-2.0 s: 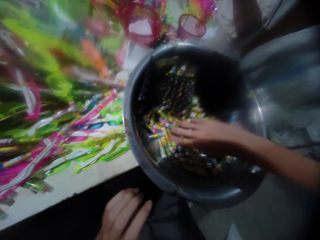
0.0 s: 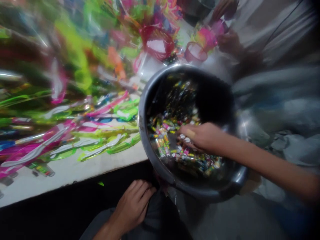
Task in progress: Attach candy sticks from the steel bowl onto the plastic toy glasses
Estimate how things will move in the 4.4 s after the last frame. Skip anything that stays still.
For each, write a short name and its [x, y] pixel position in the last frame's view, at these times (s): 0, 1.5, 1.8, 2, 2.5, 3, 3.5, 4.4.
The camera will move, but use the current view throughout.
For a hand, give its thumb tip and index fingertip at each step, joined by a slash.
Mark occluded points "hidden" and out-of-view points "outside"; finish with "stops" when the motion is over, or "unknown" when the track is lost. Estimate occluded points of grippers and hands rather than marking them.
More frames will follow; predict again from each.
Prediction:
bunch of candy sticks: hidden hidden [186, 155] [187, 152] [179, 150] [189, 152] [179, 140] [186, 146]

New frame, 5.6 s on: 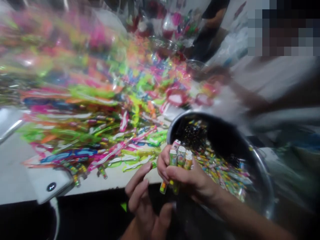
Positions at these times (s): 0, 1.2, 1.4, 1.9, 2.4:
bunch of candy sticks: [178, 163] [163, 188] [162, 189] [160, 189] [160, 183]
right hand: [165, 173]/[166, 165] [156, 222]/[140, 182] [154, 224]/[139, 181] [156, 221]/[139, 179] [151, 210]/[141, 168]

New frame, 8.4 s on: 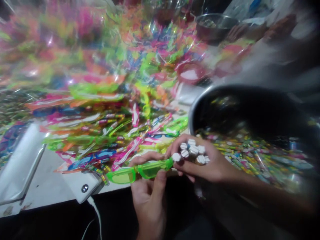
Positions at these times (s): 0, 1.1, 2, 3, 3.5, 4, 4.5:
green toy glasses: [140, 172] [126, 179] [61, 88] hidden hidden hidden hidden
pink toy glasses: [126, 153] [126, 153] [126, 153] [132, 153] [135, 153] [90, 125] [79, 80]
left hand: [162, 163]/[149, 158] [159, 170]/[145, 171] [67, 110]/[67, 99] [139, 133]/[135, 124] [130, 171]/[131, 157] [100, 143]/[96, 125] [70, 78]/[62, 54]
right hand: [171, 170]/[173, 156] [172, 172]/[172, 159] [171, 152]/[171, 149] [172, 152]/[170, 148] [171, 156]/[169, 145] stops

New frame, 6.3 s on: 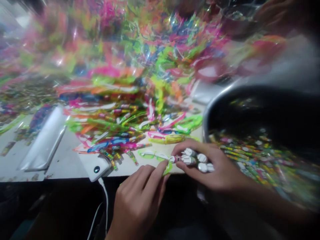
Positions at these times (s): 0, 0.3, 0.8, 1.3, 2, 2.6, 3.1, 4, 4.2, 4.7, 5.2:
bunch of candy sticks: [195, 161] [191, 163] [188, 168] [187, 165] [190, 158] [194, 154] [191, 161] [199, 153] [202, 155] [203, 148] [204, 145]
lime-yellow toy glasses: [162, 170] [164, 168] [144, 176] [144, 167] [92, 69] hidden hidden hidden hidden hidden hidden
green toy glasses: [154, 156] [154, 156] [154, 156] [154, 156] [154, 156] [164, 168] [140, 167] [139, 178] [141, 183] [118, 115] hidden
left hand: [162, 175]/[167, 163] [162, 176]/[168, 165] [159, 173]/[164, 163] [162, 167]/[168, 162] [108, 103]/[119, 74] [164, 173]/[168, 161] [136, 163]/[127, 147] [155, 167]/[133, 174] [158, 170]/[137, 176] [126, 111]/[124, 120] [149, 142]/[153, 132]
right hand: [176, 164]/[173, 155] [177, 168]/[174, 159] [181, 172]/[171, 162] [178, 169]/[171, 162] [175, 155]/[168, 137] [177, 155]/[174, 148] [176, 162]/[168, 150] [178, 159]/[180, 151] [182, 161]/[185, 154] [184, 146]/[181, 143] [185, 145]/[179, 134]

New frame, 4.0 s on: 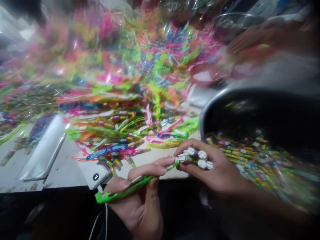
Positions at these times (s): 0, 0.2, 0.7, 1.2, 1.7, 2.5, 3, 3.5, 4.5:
bunch of candy sticks: [195, 158] [198, 160] [199, 152] [199, 150] [203, 147] [189, 158] [187, 158] [188, 158] [193, 166]
green toy glasses: [135, 185] [137, 191] [115, 125] hidden hidden hidden hidden hidden hidden
yellow toy glasses: [165, 143] [165, 143] [165, 143] [165, 143] [172, 153] [148, 165] [146, 162] [137, 163] [141, 167]
left hand: [152, 174]/[129, 181] [155, 176]/[133, 184] [123, 119]/[121, 127] [146, 148]/[150, 138] [164, 159]/[169, 150] [142, 157]/[145, 145] [155, 159]/[150, 146] [164, 164]/[150, 158] [169, 163]/[156, 165]
right hand: [175, 165]/[177, 156] [178, 166]/[181, 159] [180, 151]/[178, 148] [181, 150]/[176, 139] [183, 149]/[178, 133] [172, 163]/[169, 148] [171, 163]/[169, 149] [172, 162]/[173, 154] [176, 169]/[174, 161]

